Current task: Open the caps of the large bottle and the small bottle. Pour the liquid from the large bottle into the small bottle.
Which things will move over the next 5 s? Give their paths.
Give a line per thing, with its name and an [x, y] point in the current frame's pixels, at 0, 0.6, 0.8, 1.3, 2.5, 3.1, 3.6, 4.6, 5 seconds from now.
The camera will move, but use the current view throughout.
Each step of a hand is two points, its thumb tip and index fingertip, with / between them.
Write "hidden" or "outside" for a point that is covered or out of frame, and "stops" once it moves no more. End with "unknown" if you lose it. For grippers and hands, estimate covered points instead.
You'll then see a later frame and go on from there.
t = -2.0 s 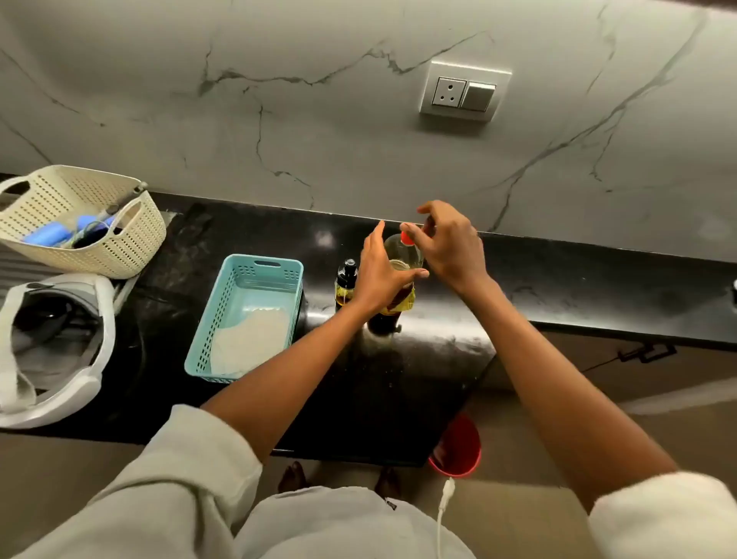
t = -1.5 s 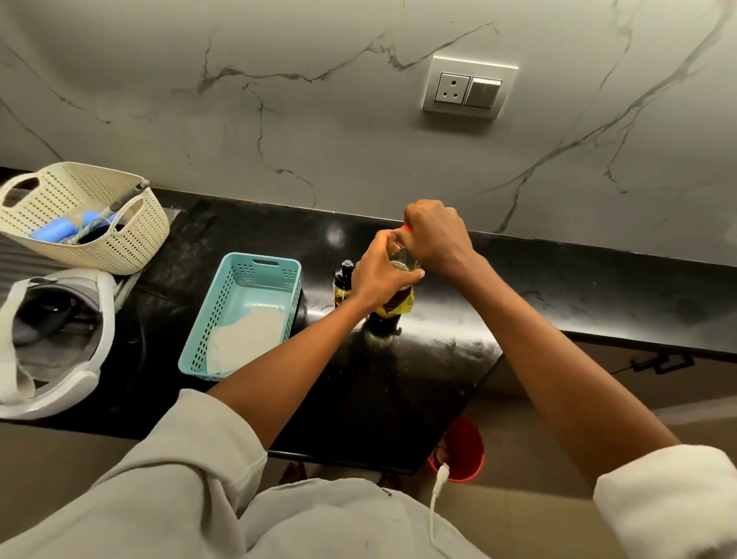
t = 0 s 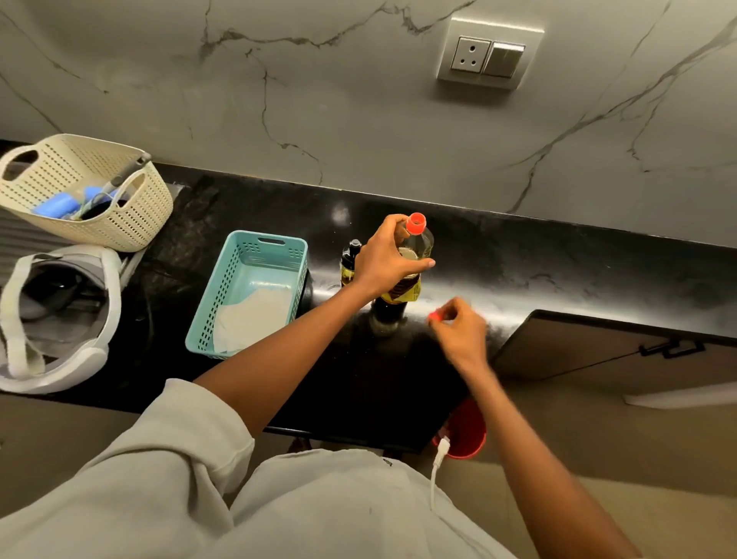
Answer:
large oil bottle with yellow label: [403, 267] [404, 272] [404, 271] [401, 268] [405, 267] [405, 267] [405, 267] [407, 265] [436, 240]
red screw cap: [435, 317] [425, 337] stops
small glass oil bottle: [349, 269] [349, 269] [349, 269] [352, 272] [341, 281] [352, 280] [353, 281] [353, 282] [367, 252]
black spout cap: [355, 247] [355, 247] [355, 247] [355, 247] [344, 263] [379, 334] [382, 339] stops
left hand: [437, 262]/[409, 224] [440, 270]/[411, 230] [431, 267]/[402, 227] [359, 283]/[333, 245] [358, 294]/[348, 267] [362, 297]/[351, 270] [361, 299]/[350, 271] [366, 296]/[357, 267] [379, 269]/[371, 240]
right hand: [431, 321]/[441, 322] [410, 330]/[423, 330] [387, 289]/[422, 268] [392, 271]/[424, 259] [346, 266]/[353, 260] [378, 346]/[390, 348] [374, 347]/[394, 347] [385, 257]/[412, 244] [411, 232]/[443, 220]

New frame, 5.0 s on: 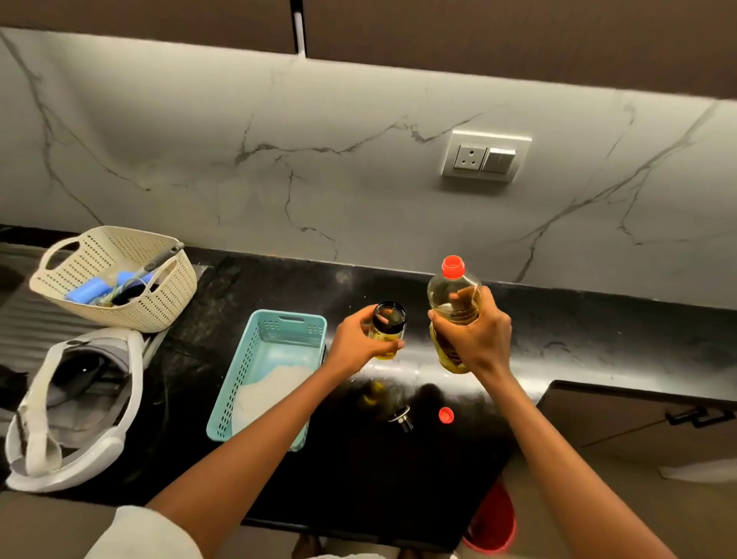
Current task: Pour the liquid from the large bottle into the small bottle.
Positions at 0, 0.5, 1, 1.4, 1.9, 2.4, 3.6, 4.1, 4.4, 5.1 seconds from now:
large oil bottle with yellow label: [454, 317] [486, 294] [509, 289] [518, 282] [519, 276] [526, 274] [534, 274] [536, 274] [526, 287] [464, 332]
small glass oil bottle: [387, 330] [400, 286] [403, 289] [401, 288] [399, 289] [402, 288] [404, 290] [407, 293] [405, 295] [397, 300]
left hand: [399, 346]/[390, 317] [417, 302]/[401, 266] [419, 307]/[403, 267] [415, 306]/[399, 266] [413, 304]/[397, 265] [415, 302]/[400, 265] [419, 306]/[404, 268] [421, 310]/[406, 270] [418, 311]/[404, 271] [408, 321]/[398, 282]
right hand: [431, 312]/[460, 300] [456, 289]/[491, 268] [473, 303]/[498, 272] [477, 298]/[499, 266] [470, 296]/[492, 253] [476, 295]/[493, 247] [486, 289]/[497, 246] [489, 289]/[499, 247] [478, 302]/[496, 260] [435, 331]/[462, 304]

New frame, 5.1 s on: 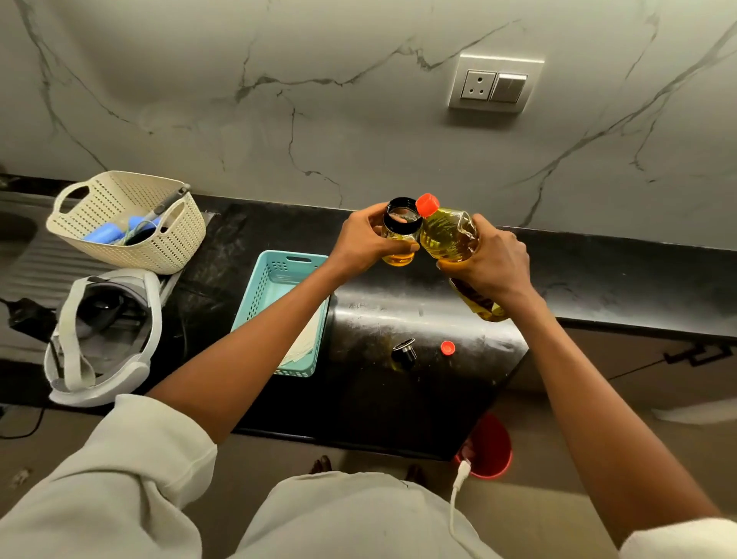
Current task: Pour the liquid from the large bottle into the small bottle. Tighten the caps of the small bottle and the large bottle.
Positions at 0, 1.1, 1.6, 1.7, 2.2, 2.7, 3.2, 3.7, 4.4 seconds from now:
large oil bottle with yellow label: [465, 259] [434, 272] stops
small glass oil bottle: [401, 232] [382, 284] [385, 283] [384, 283] [384, 284] [372, 282] [369, 285] [376, 290] [383, 286]
black spout cap: [404, 349] [404, 349] [404, 349] [404, 349] [402, 349] [379, 265] [382, 277] [385, 276] [387, 274]
left hand: [411, 251]/[401, 214] [396, 302]/[382, 278] [399, 306]/[383, 281] [397, 309]/[380, 284] [396, 313]/[377, 284] [392, 300]/[380, 278] [395, 301]/[381, 279] [388, 311]/[367, 281] [407, 350]/[406, 322]
right hand: [437, 259]/[464, 234] [416, 270]/[442, 250] [424, 307]/[454, 283] [431, 329]/[449, 315] [401, 361]/[411, 352] [387, 267]/[384, 258] [392, 271]/[388, 263] [401, 284]/[396, 260] [445, 351]/[448, 345]

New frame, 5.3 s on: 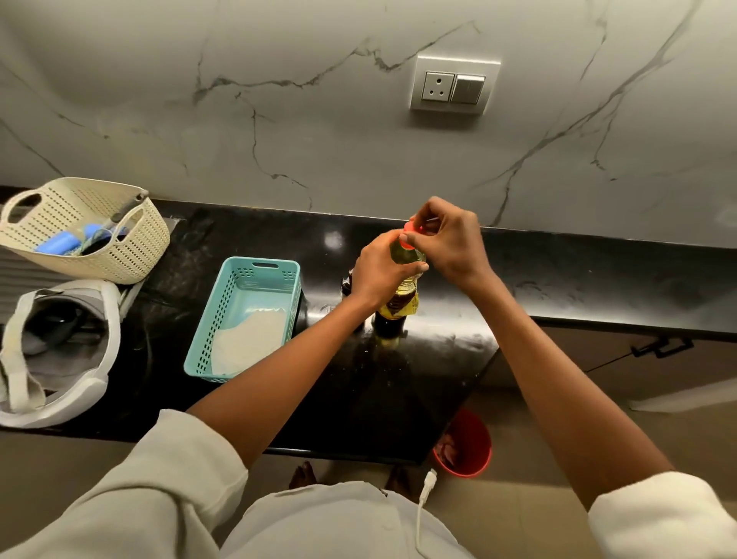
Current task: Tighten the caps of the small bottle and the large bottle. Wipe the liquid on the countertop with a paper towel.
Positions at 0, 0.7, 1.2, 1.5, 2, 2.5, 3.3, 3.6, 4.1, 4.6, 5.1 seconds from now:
white paper towel: [249, 342] [249, 342] [249, 342] [249, 342] [249, 342] [249, 342] [245, 353] [244, 351] [236, 335] [242, 311] [272, 330]
left hand: [430, 267]/[414, 237] [430, 270]/[412, 242] [430, 269]/[412, 236] [427, 269]/[412, 237] [427, 272]/[410, 235] [288, 334]/[278, 312] [239, 361]/[212, 342] [242, 360]/[214, 340] [243, 355]/[212, 336] [259, 331]/[227, 307] [261, 326]/[267, 312]
right hand: [402, 233]/[418, 226] [406, 238]/[404, 231] [407, 235]/[410, 225] [407, 238]/[409, 226] [408, 241]/[411, 227] [290, 318]/[298, 321] [251, 338]/[250, 335] [244, 339]/[247, 334] [234, 323]/[241, 319] [261, 309]/[265, 308] [275, 320]/[296, 309]

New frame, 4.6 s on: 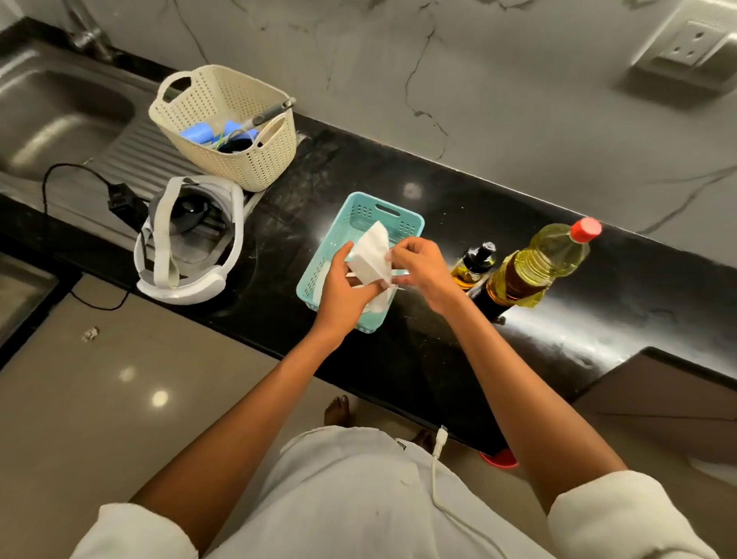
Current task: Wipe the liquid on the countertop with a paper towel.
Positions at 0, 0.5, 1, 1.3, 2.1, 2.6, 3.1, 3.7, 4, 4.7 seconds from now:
white paper towel: [371, 255] [400, 284] [468, 367] [479, 365] [455, 320] [530, 348] [555, 361] [448, 306] [483, 354] [426, 367]
left hand: [383, 280]/[355, 245] [389, 276]/[399, 264] [451, 348]/[450, 350] [457, 339]/[457, 346] [410, 333]/[419, 300] [402, 334]/[412, 304] [408, 329]/[414, 299] [420, 297]/[421, 284] [420, 329]/[417, 309] [424, 318]/[419, 295]
right hand: [388, 258]/[393, 258] [405, 274]/[424, 268] [475, 365]/[481, 362] [490, 360]/[492, 361] [410, 335]/[436, 308] [484, 339]/[520, 329] [517, 361]/[549, 348] [404, 318]/[427, 292] [443, 371]/[465, 341] [390, 399]/[403, 363]

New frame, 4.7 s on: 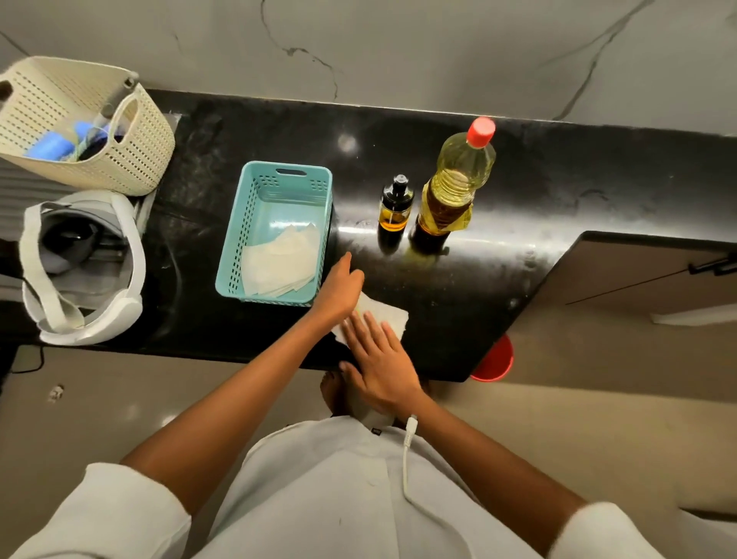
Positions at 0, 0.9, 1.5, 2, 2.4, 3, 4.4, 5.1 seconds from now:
small glass oil bottle: [395, 209] [395, 209] [395, 209] [395, 209] [395, 209] [395, 209] [386, 206] [379, 212]
white paper towel: [373, 322] [402, 282] [423, 284] [416, 288] [413, 295] [418, 280] [409, 189] [401, 200]
left hand: [358, 274]/[349, 252] [373, 278]/[368, 252] [401, 284]/[421, 260] [408, 282]/[407, 275] [398, 306]/[403, 276] [408, 275]/[409, 272] [394, 211]/[397, 177] [391, 219]/[385, 194]
right hand: [348, 364]/[353, 325] [368, 314]/[381, 278] [438, 284]/[448, 276] [422, 294]/[428, 295] [416, 309]/[423, 292] [421, 283]/[421, 275] [399, 222]/[413, 188] [389, 231]/[405, 198]

